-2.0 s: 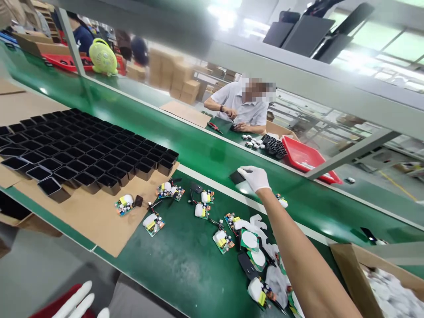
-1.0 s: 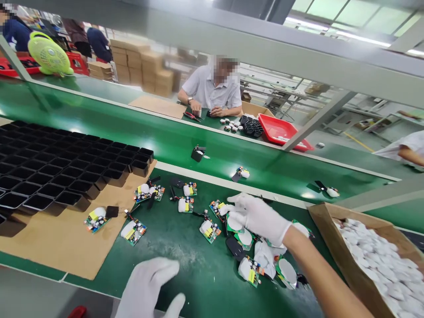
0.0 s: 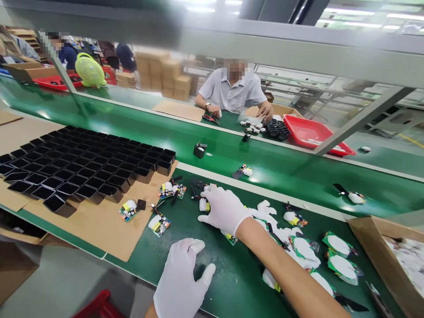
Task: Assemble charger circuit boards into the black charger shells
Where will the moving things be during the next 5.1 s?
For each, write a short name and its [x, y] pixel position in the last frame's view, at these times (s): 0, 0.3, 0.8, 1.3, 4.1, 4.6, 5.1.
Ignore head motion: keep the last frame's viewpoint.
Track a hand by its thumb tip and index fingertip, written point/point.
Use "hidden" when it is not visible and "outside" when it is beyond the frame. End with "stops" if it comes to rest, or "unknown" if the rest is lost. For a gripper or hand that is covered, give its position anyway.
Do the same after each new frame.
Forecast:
charger circuit board with black plug plate: [204, 205] [207, 206] [217, 227] [225, 222] hidden [211, 276] [209, 274]
charger circuit board with black plug plate: [129, 209] [129, 209] [131, 206] [194, 218] [188, 217] stops
left hand: [204, 261]/[204, 245] [170, 252]/[173, 243] [132, 208]/[130, 197] [198, 229]/[198, 213] [193, 263]/[205, 242] [194, 261]/[205, 242] [196, 258]/[204, 245]
right hand: [200, 216]/[202, 197] [206, 205]/[205, 201] [201, 227]/[204, 220] [224, 214]/[229, 210] unknown

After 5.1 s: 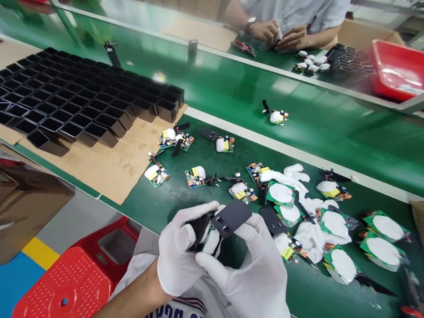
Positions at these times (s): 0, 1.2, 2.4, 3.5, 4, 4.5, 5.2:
charger circuit board with black plug plate: [211, 240] [96, 205] [73, 194] hidden hidden hidden hidden
black charger shell: [199, 230] [92, 209] [71, 197] [94, 173] [103, 167] [105, 168] [98, 161]
left hand: [195, 221]/[209, 206] [111, 223]/[70, 220] [64, 221]/[79, 195] [106, 176]/[90, 168] [110, 164]/[105, 158] [116, 169]/[106, 158] [106, 178]/[87, 163]
right hand: [194, 245]/[213, 221] [90, 187]/[79, 178] [87, 174]/[79, 167] [93, 174]/[81, 168] [106, 170]/[94, 167] [104, 169]/[96, 163] [104, 164]/[94, 160]

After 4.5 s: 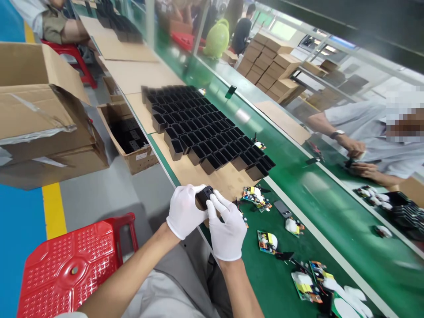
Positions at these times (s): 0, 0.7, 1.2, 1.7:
black charger shell: [205, 198] [213, 195] [236, 206] [304, 218]
left hand: [207, 200]/[204, 187] [202, 206]/[200, 188] [168, 220]/[168, 211] [230, 237]/[234, 227]
right hand: [212, 202]/[210, 195] [215, 199]/[213, 194] [228, 213]/[227, 199] [318, 220]/[313, 208]

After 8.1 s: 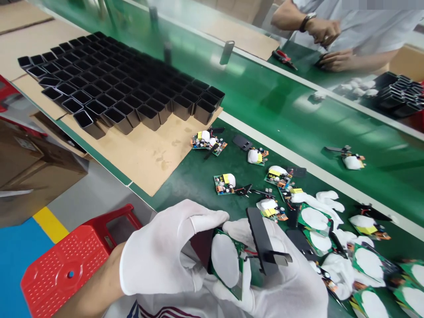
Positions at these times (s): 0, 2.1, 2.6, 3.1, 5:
charger circuit board with black plug plate: [227, 260] hidden hidden [236, 265] hidden
black charger shell: [202, 246] [221, 242] [213, 252] [212, 249] [217, 253]
left hand: [207, 274]/[226, 217] [215, 258]/[239, 220] [209, 269]/[243, 223] [215, 272]/[240, 220] [207, 267]/[232, 230]

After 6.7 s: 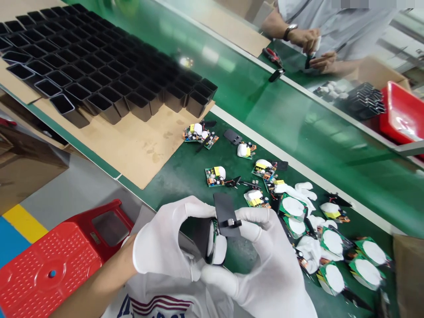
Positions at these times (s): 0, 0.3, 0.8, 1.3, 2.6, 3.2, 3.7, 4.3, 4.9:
charger circuit board with black plug plate: [216, 245] [195, 221] [135, 155] [140, 155] hidden hidden hidden hidden hidden
black charger shell: [200, 236] [187, 219] [132, 161] [137, 159] [136, 160] [137, 162] [144, 154] [155, 142] [148, 158]
left hand: [207, 266]/[220, 218] [199, 238]/[193, 196] [135, 162]/[123, 153] [144, 161]/[121, 148] [135, 171]/[124, 141] [137, 166]/[130, 150] [148, 176]/[126, 151] [136, 173]/[125, 151] [142, 162]/[137, 144]
right hand: [200, 261]/[221, 221] [185, 224]/[203, 199] [140, 161]/[133, 143] [161, 157]/[164, 140] [139, 165]/[131, 153] [144, 164]/[135, 150] unknown

